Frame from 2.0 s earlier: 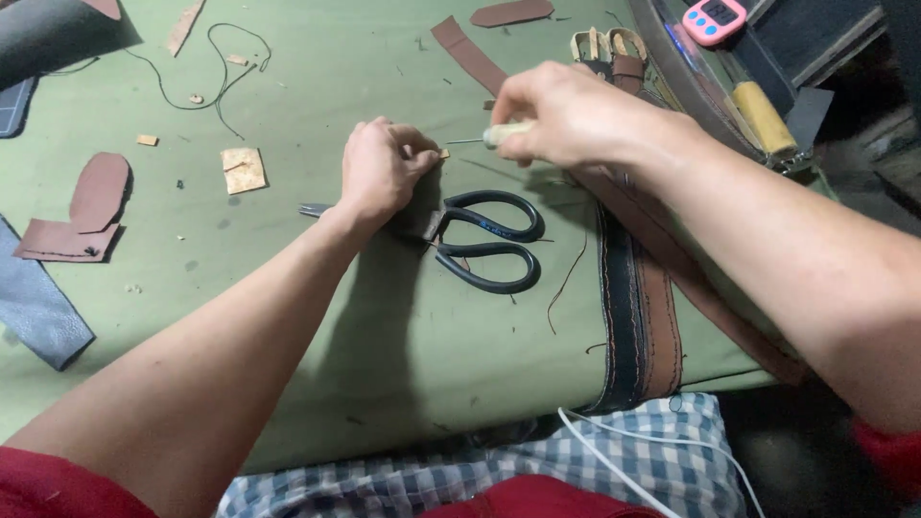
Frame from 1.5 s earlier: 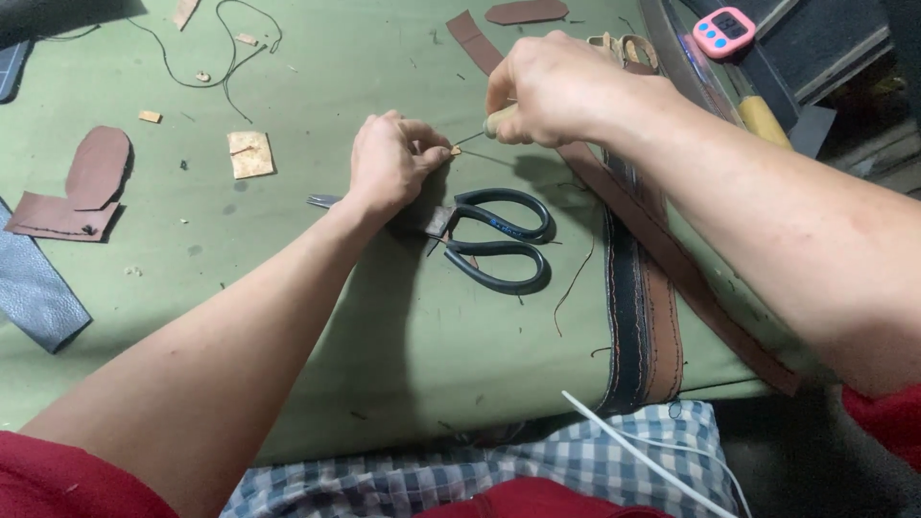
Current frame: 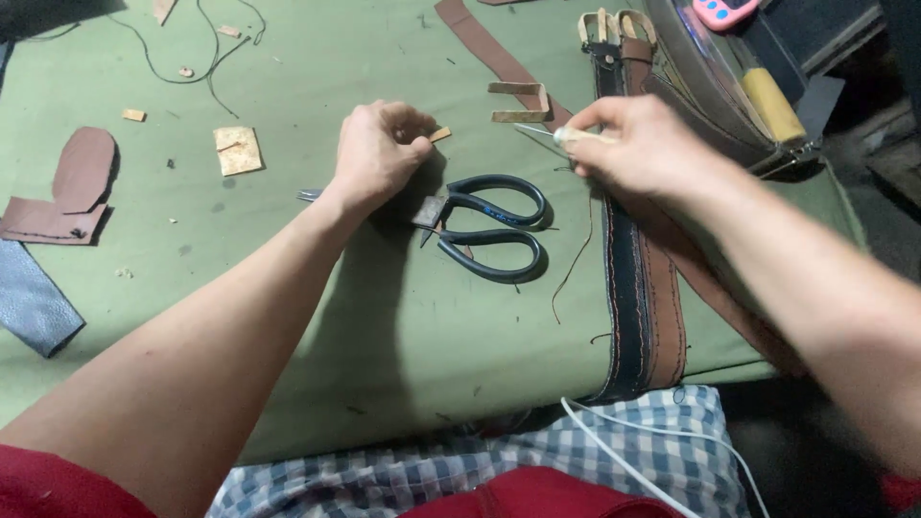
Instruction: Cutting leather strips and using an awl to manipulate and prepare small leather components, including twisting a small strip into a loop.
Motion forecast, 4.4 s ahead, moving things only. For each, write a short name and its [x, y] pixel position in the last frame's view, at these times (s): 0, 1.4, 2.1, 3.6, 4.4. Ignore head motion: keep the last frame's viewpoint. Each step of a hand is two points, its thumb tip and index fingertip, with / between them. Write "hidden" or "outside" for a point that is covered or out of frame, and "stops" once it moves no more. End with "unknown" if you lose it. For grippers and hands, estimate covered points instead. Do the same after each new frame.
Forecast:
wooden-handled awl: [578, 140] [563, 167] [512, 92] [488, 87] [487, 85]
small tan leather strip: [437, 135] [460, 135] [455, 137] stops
left hand: [417, 144]/[434, 128] [443, 141]/[446, 125] [453, 139]/[448, 134] [440, 139]/[445, 136] [432, 144]/[442, 135]
right hand: [567, 146]/[561, 144] [556, 187]/[545, 151] [499, 103]/[508, 95] [476, 111]/[482, 91] [477, 109]/[502, 82]

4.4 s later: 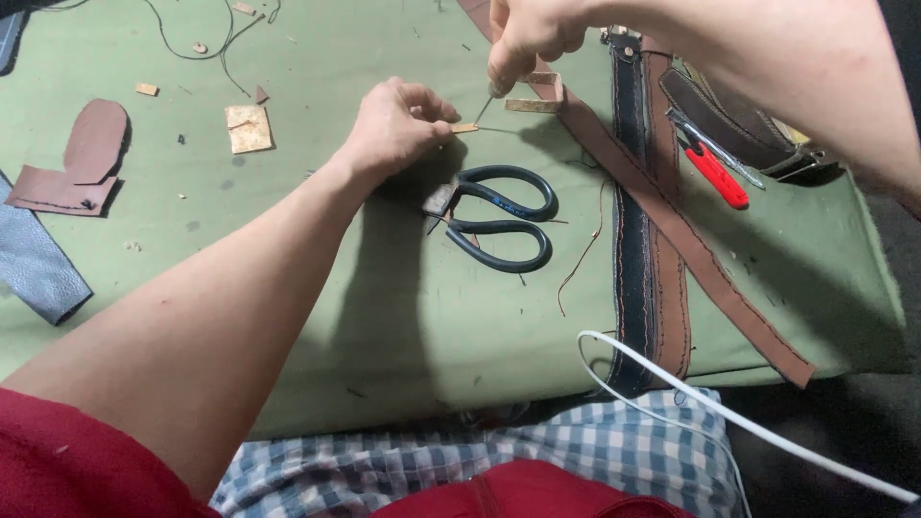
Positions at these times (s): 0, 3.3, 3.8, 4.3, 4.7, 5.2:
wooden-handled awl: [502, 73] [495, 65] [479, 63] [446, 48] [463, 56] [492, 62]
left hand: [444, 132]/[455, 123] [443, 102]/[456, 80] [496, 66]/[478, 78] [463, 50]/[459, 60] [485, 52]/[476, 78] [487, 45]/[488, 80]
right hand: [492, 98]/[518, 71] [484, 96]/[490, 68] unknown

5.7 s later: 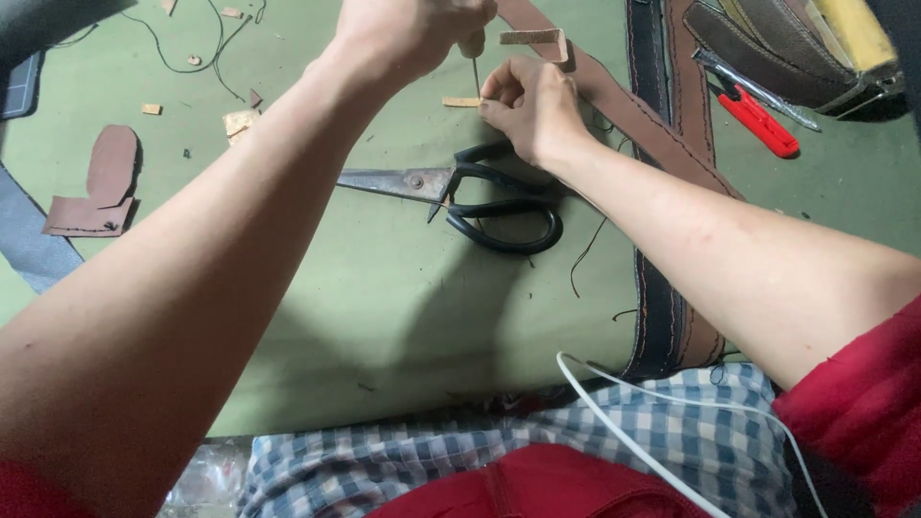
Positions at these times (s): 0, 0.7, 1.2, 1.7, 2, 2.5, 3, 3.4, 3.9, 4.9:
left hand: [472, 21]/[472, 53] [471, 21]/[473, 56] [469, 42]/[471, 52] [466, 27]/[470, 54] [455, 21]/[469, 53] [471, 17]/[473, 40] [467, 18]/[475, 36] [466, 21]/[473, 40] [462, 22]/[473, 50] [470, 18]/[470, 41]
right hand: [485, 108]/[486, 100] [488, 111]/[486, 100] [487, 110]/[486, 101] [510, 100]/[499, 91] [600, 112]/[578, 105] [827, 95]/[818, 94] [884, 24]/[873, 33] [673, 83]/[664, 89] [584, 140]/[569, 150] [691, 167]/[716, 150]

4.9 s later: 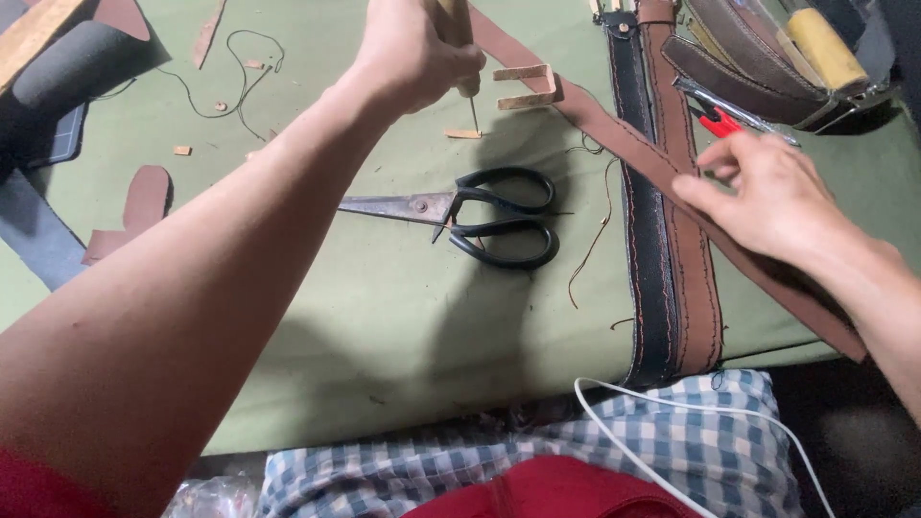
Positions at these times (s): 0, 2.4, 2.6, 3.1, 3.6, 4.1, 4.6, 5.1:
wooden-handled awl: [463, 65] [417, 11] [414, 15] [392, 56] [384, 76] [439, 66] [438, 77] [442, 82]
chisel with yellow wooden handle: [827, 53] hidden [807, 32] [765, 48] [728, 108] [664, 149] stops
left hand: [468, 60]/[468, 80] [465, 15]/[462, 14] [452, 20]/[454, 21] [392, 53]/[379, 15] [397, 63]/[374, 56] [438, 66]/[451, 84] [440, 73]/[441, 98] [435, 76]/[447, 103]

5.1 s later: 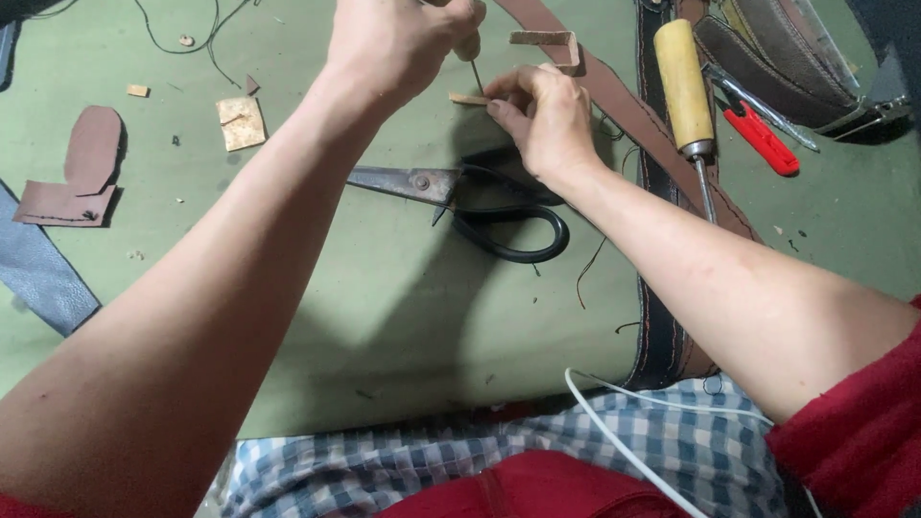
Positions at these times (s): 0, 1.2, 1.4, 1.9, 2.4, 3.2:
wooden-handled awl: [463, 35] [475, 33] [476, 34] [482, 33] [481, 26] [486, 10]
long brown leather strap: [655, 137] [655, 137] [655, 137] [655, 137] [655, 137] [604, 139]
left hand: [456, 27]/[467, 61] [475, 19]/[473, 58] [477, 15]/[474, 58] [493, 15]/[481, 53] [491, 14]/[484, 36] [503, 3]/[497, 13]
right hand: [495, 105]/[489, 94] [494, 110]/[488, 102] [493, 110]/[489, 101] [506, 120]/[495, 95] [667, 54]/[665, 44] outside/[699, 1]

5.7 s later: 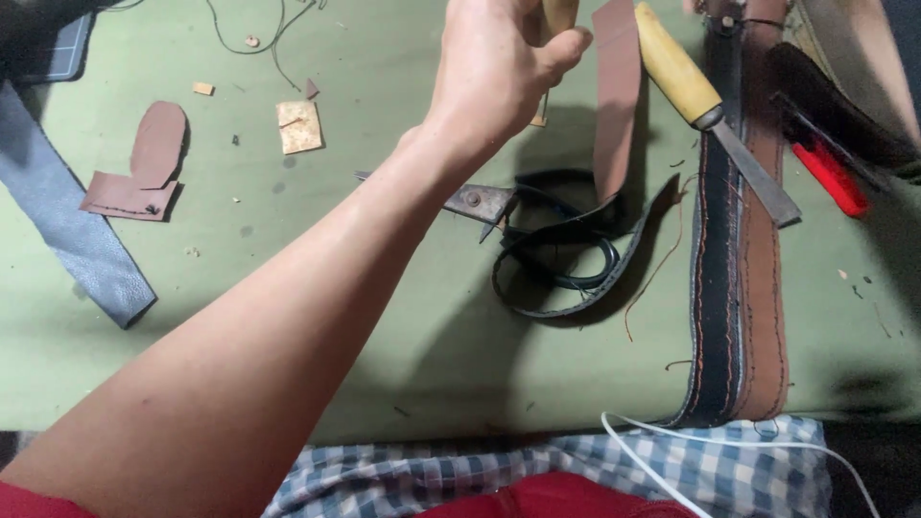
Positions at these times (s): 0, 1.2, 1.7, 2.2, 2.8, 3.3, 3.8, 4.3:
wooden-handled awl: [553, 43] [559, 41] [556, 37] [561, 38] [571, 46] [568, 48] [566, 44] [567, 37]
chisel with yellow wooden handle: [709, 117] [709, 117] [709, 117] [709, 117] [712, 111] [693, 104] [652, 181] [652, 180]
long brown leather strap: [612, 201] hidden hidden [795, 140] stops
left hand: [574, 39]/[534, 52] [568, 39]/[568, 56] [567, 43]/[564, 55] [574, 44]/[564, 61] [587, 53]/[561, 67] [583, 52]/[569, 57] stops

